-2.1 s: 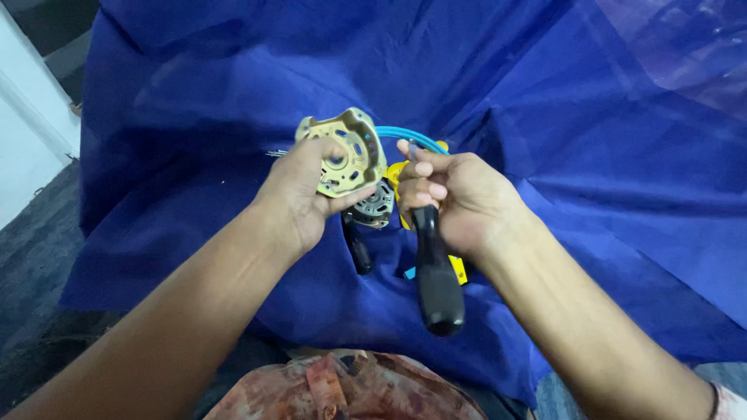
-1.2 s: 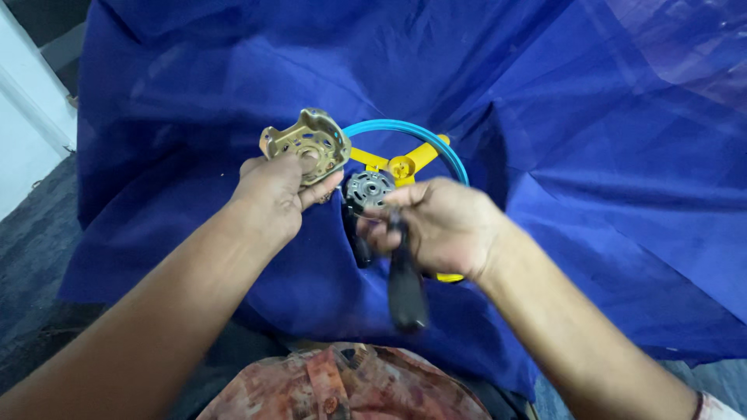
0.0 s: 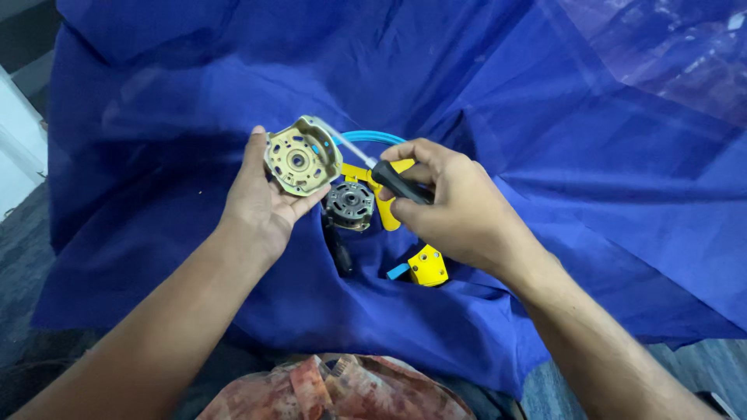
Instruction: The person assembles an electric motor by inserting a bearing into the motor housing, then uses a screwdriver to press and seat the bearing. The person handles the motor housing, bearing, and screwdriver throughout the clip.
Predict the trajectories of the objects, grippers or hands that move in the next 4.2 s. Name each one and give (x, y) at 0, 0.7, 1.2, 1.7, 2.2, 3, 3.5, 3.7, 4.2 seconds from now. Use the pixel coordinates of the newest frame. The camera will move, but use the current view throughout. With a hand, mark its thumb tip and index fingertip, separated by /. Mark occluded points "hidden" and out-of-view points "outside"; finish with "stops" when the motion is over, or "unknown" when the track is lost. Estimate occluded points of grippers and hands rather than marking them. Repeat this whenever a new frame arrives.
brass-colored motor housing: (301, 159) (315, 170) (305, 163) (257, 161) (241, 145) (286, 163) (354, 208) (371, 210) (367, 206)
black-handled screwdriver: (379, 171) (356, 182) (346, 191) (388, 208) (386, 212) (385, 259) stops
left hand: (259, 131)/(294, 141) (282, 137)/(315, 150) (256, 136)/(296, 143) (260, 173)/(256, 163) (191, 122)/(227, 129) (249, 130)/(268, 138) (278, 171)/(297, 196) (208, 186)/(202, 178) (287, 226)/(274, 218)
right hand: (396, 201)/(386, 165) (375, 207)/(364, 173) (378, 215)/(374, 187) (392, 208)/(384, 214) (388, 230)/(401, 200) (359, 212)/(376, 173) (348, 245)/(358, 178) (362, 245)/(383, 184) (353, 241)/(380, 181)

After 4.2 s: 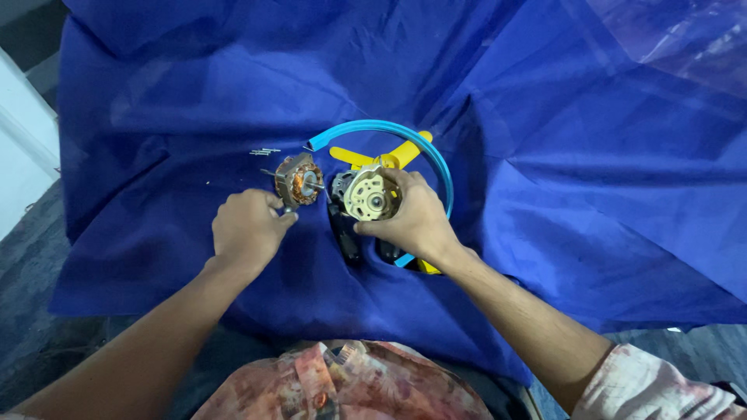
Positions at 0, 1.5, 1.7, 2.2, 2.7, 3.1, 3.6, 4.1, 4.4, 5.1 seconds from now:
brass-colored motor housing: (372, 195) (365, 177) (364, 176) (361, 176) (357, 156) (364, 158) (377, 142) (388, 181) (393, 162) (404, 128)
small metal bearing: (287, 211) (358, 179) (356, 180) (351, 178) (357, 162) (361, 159) (374, 162) (386, 164) (394, 166) (401, 133)
left hand: (293, 216)/(281, 208) (365, 200)/(361, 168) (356, 194)/(357, 171) (335, 174)/(352, 165) (319, 97)/(333, 127) (338, 119)/(359, 129) (353, 111)/(372, 120) (365, 161)/(381, 165) (369, 144)/(381, 153) (362, 122)/(389, 123)
right hand: (359, 230)/(386, 170) (342, 209)/(364, 148) (339, 208)/(361, 148) (334, 210)/(356, 142) (337, 193)/(368, 130) (377, 160)/(393, 133) (382, 152)/(386, 135) (390, 186)/(386, 168) (394, 174)/(395, 149) (405, 139)/(407, 122)

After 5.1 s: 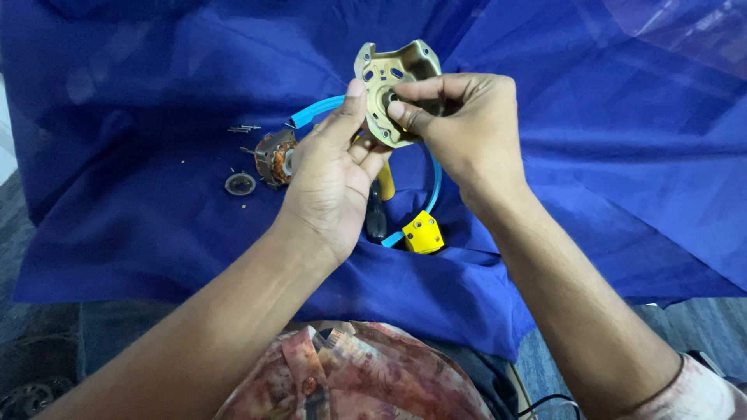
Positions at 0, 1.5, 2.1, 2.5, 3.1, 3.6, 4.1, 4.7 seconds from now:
brass-colored motor housing: (397, 93) (371, 126) (347, 180) (280, 216) (270, 217) stops
small metal bearing: (392, 100) (367, 135) (346, 186) (280, 219) (272, 221) stops
silver bearing retainer cap: (240, 184) (240, 184) (237, 182) (235, 180) (240, 185) (301, 97) (329, 67) (341, 68)
toothed metal spring washer: (240, 184) (240, 184) (237, 182) (235, 180) (240, 185) (301, 97) (331, 68) hidden
left hand: (350, 89)/(378, 92) (329, 115)/(355, 114) (294, 130)/(302, 145) (225, 179)/(210, 168) (230, 186)/(224, 183) (287, 101)/(284, 100) (320, 74)/(312, 67) (337, 63)/(347, 87)
right hand: (394, 109)/(397, 91) (371, 132)/(384, 90) (377, 180)/(375, 181) (311, 210)/(311, 210) (299, 213)/(301, 210) (333, 113)/(313, 119) (359, 78)/(333, 80) (342, 89)/(369, 46)

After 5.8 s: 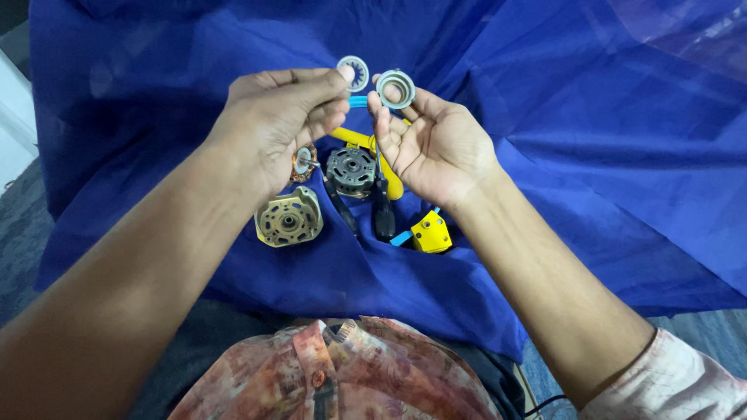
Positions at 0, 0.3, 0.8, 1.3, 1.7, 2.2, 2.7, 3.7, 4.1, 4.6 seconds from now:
silver bearing retainer cap: (394, 90) (390, 104) (384, 108) (389, 96) (404, 87) (390, 89) (357, 41) (385, 17) (401, 3) (401, 3)
toothed metal spring washer: (353, 73) (362, 71) (379, 66) (384, 70) (402, 43) (404, 48) (400, 27) outside outside outside
left hand: (339, 76)/(338, 82) (350, 77)/(349, 78) (365, 74)/(369, 63) (361, 80)/(371, 65) (388, 50)/(385, 39) (385, 53)/(379, 30) (345, 33)/(359, 27) outside outside outside/(378, 2)
right hand: (410, 87)/(389, 86) (409, 86)/(386, 101) (399, 87)/(376, 98) (399, 58)/(381, 69) (419, 32)/(395, 46) (423, 39)/(397, 50) (418, 22)/(401, 31) outside outside outside

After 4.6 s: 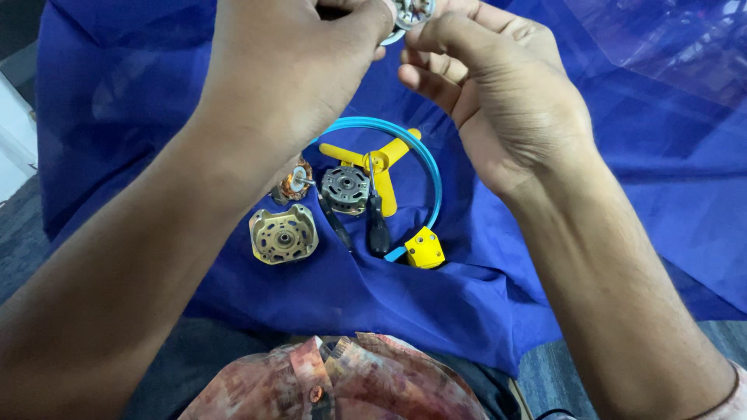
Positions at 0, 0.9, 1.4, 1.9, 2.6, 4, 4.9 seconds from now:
silver bearing retainer cap: (391, 30) (398, 33) (404, 42) (404, 50) (383, 31) (330, 102) (352, 96)
toothed metal spring washer: (412, 10) (415, 15) (427, 29) (427, 32) (410, 30) (350, 95) (369, 76)
left hand: (384, 8)/(369, 30) outside/(379, 18) (397, 19)/(380, 40) (400, 24)/(381, 38) (390, 20)/(369, 54) (335, 100)/(335, 106) (356, 100)/(338, 76)
right hand: (426, 24)/(423, 27) (425, 19)/(424, 28) outside/(434, 21) outside/(432, 20) (429, 17)/(415, 23) (380, 98)/(362, 105) (389, 79)/(384, 75)

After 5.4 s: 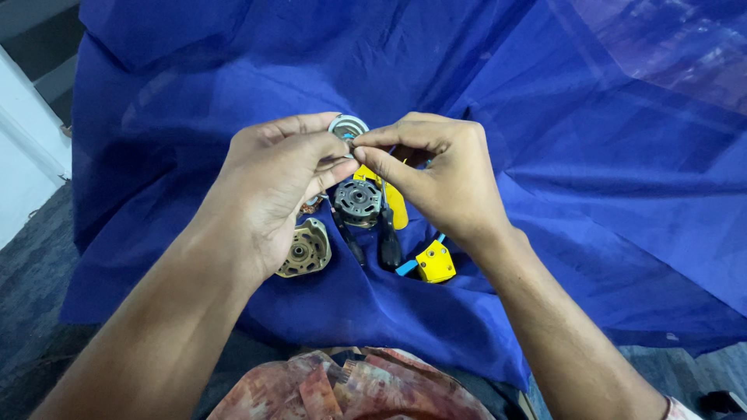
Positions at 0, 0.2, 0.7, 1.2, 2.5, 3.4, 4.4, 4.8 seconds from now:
silver bearing retainer cap: (348, 133) (347, 136) (351, 152) (338, 142) (320, 180) (299, 228) (303, 249) (305, 247)
left hand: (345, 137)/(353, 132) (346, 148)/(351, 131) (349, 151)/(355, 136) (330, 139)/(337, 132) (302, 171)/(306, 183) (285, 227)/(288, 232) (283, 246)/(283, 237) (284, 254)/(276, 225)
right hand: (365, 153)/(360, 140) (363, 156)/(358, 141) (359, 148)/(363, 144) (366, 158)/(362, 115) (342, 175)/(332, 181) (327, 228)/(321, 229) (303, 266)/(298, 237) (299, 263)/(297, 240)

